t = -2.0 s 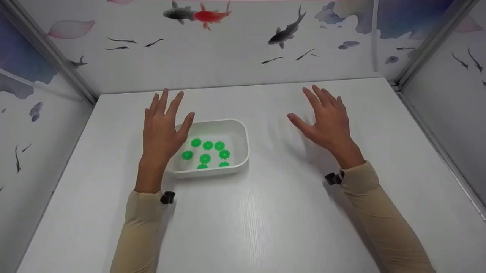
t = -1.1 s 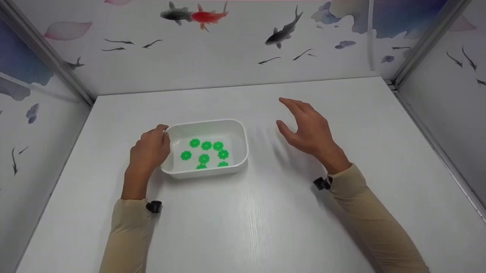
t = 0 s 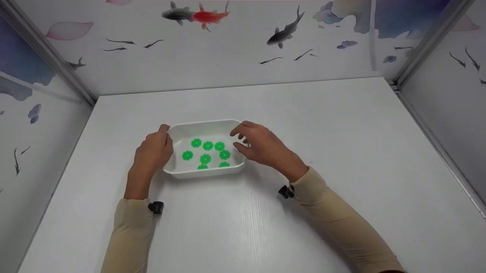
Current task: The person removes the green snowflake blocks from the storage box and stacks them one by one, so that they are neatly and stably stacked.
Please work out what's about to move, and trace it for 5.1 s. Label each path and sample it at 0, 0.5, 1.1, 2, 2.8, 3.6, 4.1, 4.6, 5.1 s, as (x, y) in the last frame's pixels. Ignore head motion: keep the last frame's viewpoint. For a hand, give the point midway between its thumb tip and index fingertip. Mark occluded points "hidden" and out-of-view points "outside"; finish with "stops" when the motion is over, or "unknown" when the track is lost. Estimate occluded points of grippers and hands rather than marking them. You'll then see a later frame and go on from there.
green snowflake block: (225, 155) (225, 155) (225, 155) (222, 155) (223, 150) (235, 139) (254, 129) (265, 141) (265, 145)
right hand: (237, 142) (225, 151) (222, 153) (226, 159) (227, 151) (237, 144) (255, 134) (265, 145) (265, 149)

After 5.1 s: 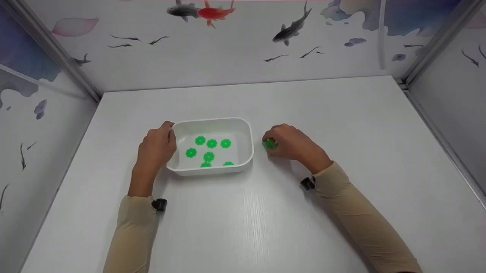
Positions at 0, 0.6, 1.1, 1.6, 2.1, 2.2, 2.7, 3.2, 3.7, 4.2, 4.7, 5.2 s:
right hand: (270, 148) (270, 149) (269, 148) (268, 147) (266, 137) (265, 135) (258, 128) (254, 129) (249, 130) (243, 134) (236, 138) (229, 143)

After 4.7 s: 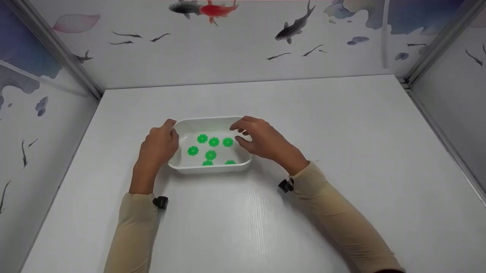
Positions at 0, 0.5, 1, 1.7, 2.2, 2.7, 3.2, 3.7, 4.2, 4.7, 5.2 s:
right hand: (238, 136) (231, 141) (226, 145) (226, 144) (228, 144) (228, 142) (230, 146) (230, 147) (231, 146) (227, 143) (225, 141)

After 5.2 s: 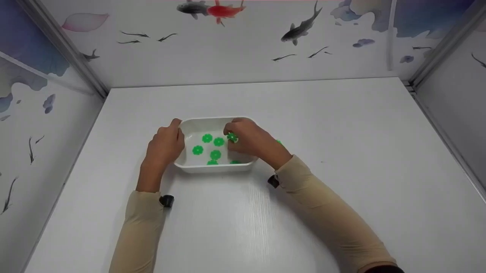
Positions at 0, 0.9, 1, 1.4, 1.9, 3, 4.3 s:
green snowflake block: (232, 137) (238, 133) (240, 133) (247, 131) (267, 127) (278, 140) (276, 143)
right hand: (230, 141) (238, 138) (239, 139) (246, 137) (266, 132) (278, 145) (276, 146)

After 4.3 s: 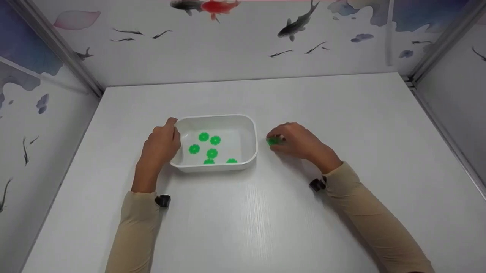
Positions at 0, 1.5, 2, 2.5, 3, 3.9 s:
right hand: (273, 144) (252, 129) (238, 134) (233, 148) (230, 158) (233, 159)

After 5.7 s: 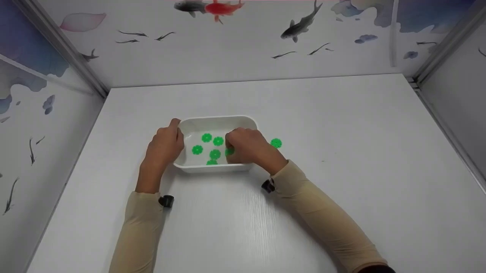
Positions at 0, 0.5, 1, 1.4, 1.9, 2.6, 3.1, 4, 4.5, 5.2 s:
green snowflake block: (229, 152) (230, 145) (228, 144) (228, 141) (232, 141) (240, 139) (248, 137) (267, 134) (276, 135) (278, 139)
right hand: (233, 154) (229, 150) (228, 148) (227, 146) (232, 145) (242, 145) (250, 143) (267, 139) (275, 140) (278, 144)

